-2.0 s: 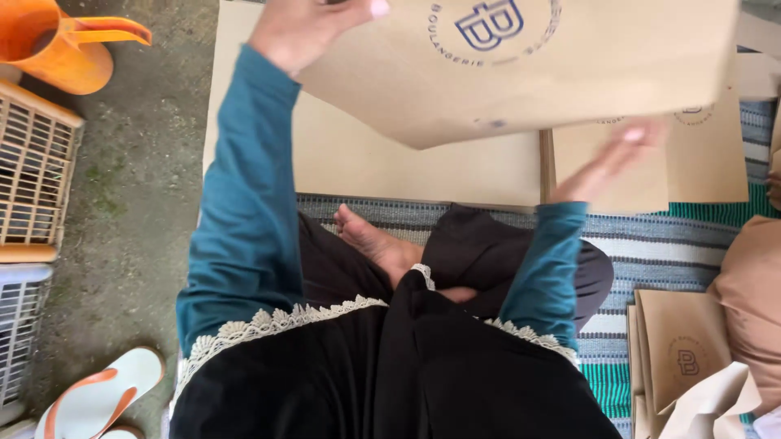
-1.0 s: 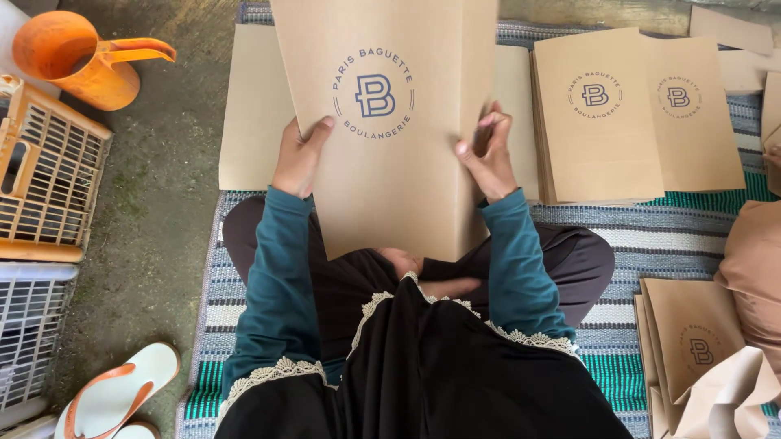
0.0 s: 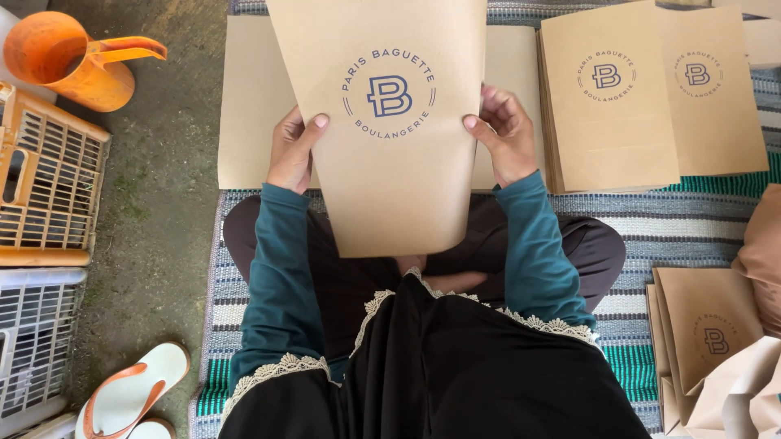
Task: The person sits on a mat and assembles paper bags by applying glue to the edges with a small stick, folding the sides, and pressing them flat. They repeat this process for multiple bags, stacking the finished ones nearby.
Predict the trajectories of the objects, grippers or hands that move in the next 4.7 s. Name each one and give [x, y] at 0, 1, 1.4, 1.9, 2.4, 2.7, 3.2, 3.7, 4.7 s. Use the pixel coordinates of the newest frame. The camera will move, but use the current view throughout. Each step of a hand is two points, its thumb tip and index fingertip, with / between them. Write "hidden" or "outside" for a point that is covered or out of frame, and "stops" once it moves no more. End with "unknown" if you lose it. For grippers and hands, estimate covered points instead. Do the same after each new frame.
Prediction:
brown paper bag with blue logo: [390, 100] [434, 101] [430, 102] stops
left hand: [325, 116]/[324, 106] [390, 138]/[382, 146] [399, 152]/[398, 152] [337, 122]/[337, 124] [335, 123]/[328, 122] [343, 128]/[334, 107] [375, 137]/[371, 112] [380, 132]/[365, 108] [414, 135]/[375, 106]
right hand: [464, 120]/[484, 91] [457, 45]/[443, 37] [389, 139]/[376, 118] [390, 145]/[375, 128] [391, 144]/[374, 129] [391, 145]/[374, 130] [390, 148]/[375, 133] [409, 154]/[396, 137] [435, 161]/[426, 149]

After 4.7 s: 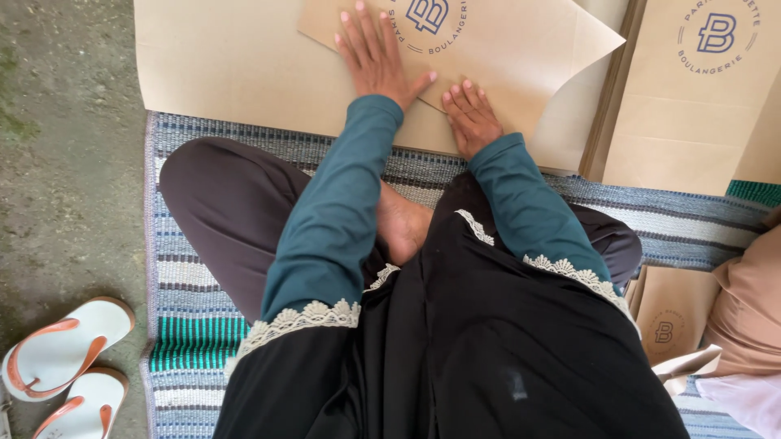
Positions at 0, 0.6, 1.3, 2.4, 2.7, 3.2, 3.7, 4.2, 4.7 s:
brown paper bag with blue logo: [464, 30] [458, 26] [451, 5] [468, 5] [469, 16] [450, 16] [452, 24] [444, 24] [454, 17]
left hand: [432, 69]/[383, 10] [368, 14]/outside [426, 20]/outside [413, 25]/outside [400, 29]/outside [428, 29]/outside [425, 31]/outside [420, 28]/outside [387, 33]/[380, 3]
right hand: [451, 112]/[444, 94] [471, 157]/[480, 118] outside outside outside outside [562, 40]/[587, 7] outside outside

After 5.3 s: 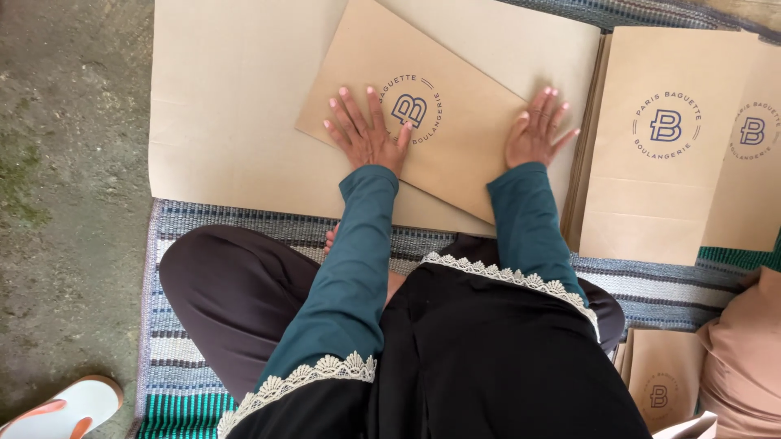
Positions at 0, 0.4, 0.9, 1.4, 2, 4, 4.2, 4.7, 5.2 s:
brown paper bag with blue logo: [433, 116] [432, 120] [436, 115] [443, 116] [434, 118] [653, 137] [667, 139] [682, 130] [682, 130]
left hand: [413, 123]/[369, 89] [410, 121]/[370, 89] [386, 121]/[368, 94] [400, 121]/[377, 89] [399, 127]/[378, 91] [577, 194]/[571, 169] [585, 197]/[574, 165] [470, 189]/[483, 162] [392, 199]/[410, 163]
right hand: [524, 116]/[544, 90] [513, 116]/[538, 93] [355, 44]/[366, 8] [394, 54]/[403, 18] [512, 124]/[531, 108] unknown

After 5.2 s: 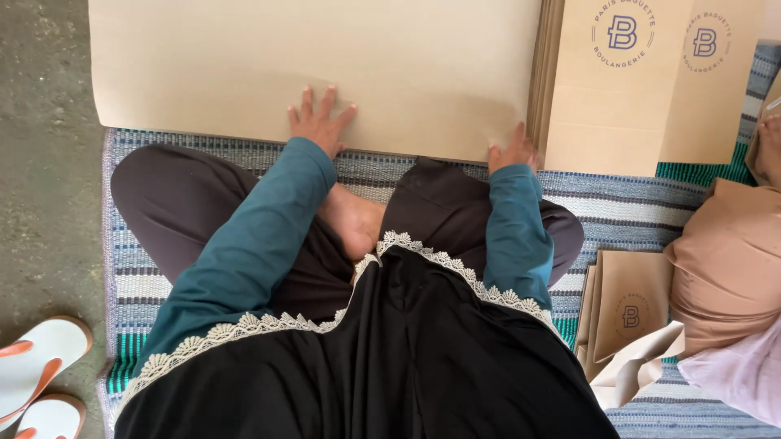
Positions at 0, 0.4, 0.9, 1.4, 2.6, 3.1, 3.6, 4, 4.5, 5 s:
brown paper bag sheet with blue logo: [320, 37] [324, 37] [381, 44] [307, 38] [374, 75] [389, 87] [390, 95] [393, 98] [384, 86] [366, 80]
left hand: [342, 148]/[355, 110] [345, 150]/[358, 110] [269, 47]/[309, 37] [247, 63]/[241, 50] [317, 164]/[308, 76] [332, 147]/[305, 82] [377, 154]/[362, 113] [382, 137]/[346, 128] [371, 117]/[374, 103] [343, 94]/[334, 99]
right hand: [494, 148]/[523, 122] [526, 134]/[535, 134] [353, 167]/[361, 172] [371, 94]/[404, 45] [472, 160]/[451, 156] [392, 173]/[420, 117] [396, 164]/[418, 136] [400, 162]/[422, 146] [448, 155]/[455, 133] [469, 179]/[491, 147]

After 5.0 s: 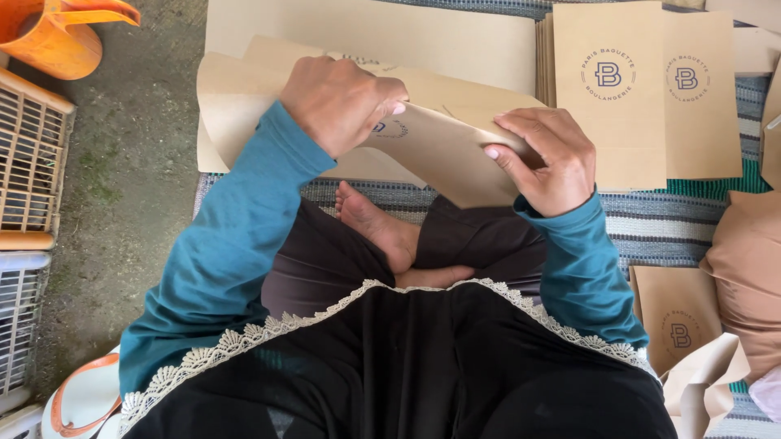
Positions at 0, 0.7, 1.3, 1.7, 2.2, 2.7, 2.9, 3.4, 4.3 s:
brown paper bag sheet with blue logo: [403, 112] [399, 115] [386, 114] [402, 117] [411, 125] [404, 120] [420, 122] [419, 122] [423, 116]
left hand: [394, 101]/[387, 107] [380, 106]/[371, 111] [373, 104]/[359, 109] [391, 108]/[366, 116] [410, 122]/[395, 129] [406, 114]/[394, 120] [422, 114]/[414, 118] [394, 112]/[380, 107] [347, 81]/[343, 88]
right hand: [488, 145]/[501, 119] [514, 155]/[525, 133] [540, 145]/[545, 140] [497, 136]/[502, 128] [459, 129]/[472, 130] [560, 143]/[566, 143] [504, 137]/[502, 129] [507, 130]/[508, 130] [475, 121]/[477, 123]

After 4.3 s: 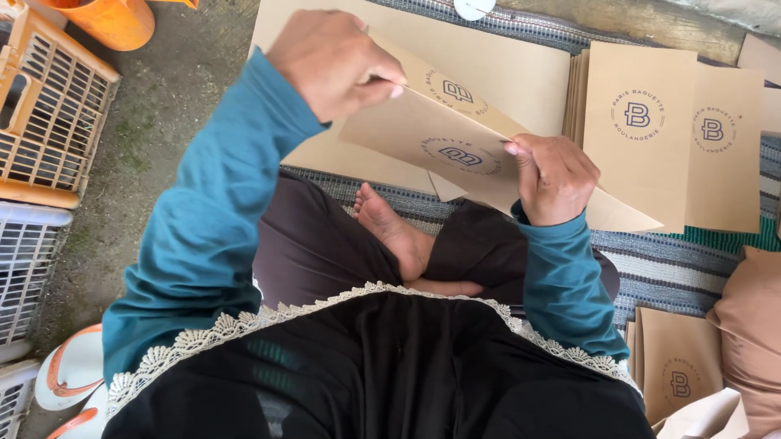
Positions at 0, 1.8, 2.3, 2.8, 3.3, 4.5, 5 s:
brown paper bag sheet with blue logo: [464, 128] [451, 89] [454, 116] [456, 119] [424, 120] [426, 120] [447, 118]
left hand: [396, 85]/[390, 92] [344, 27]/[315, 49] [351, 146]/[332, 124] [340, 163]/[367, 144] [397, 143]/[382, 126] [402, 137]/[395, 131] [383, 128]/[385, 102]
right hand: [514, 139]/[514, 142] [473, 101]/[476, 58] [432, 217]/[431, 182] [454, 199]/[441, 190] [460, 127]/[453, 119] [403, 159]/[404, 127] [439, 169]/[410, 137]

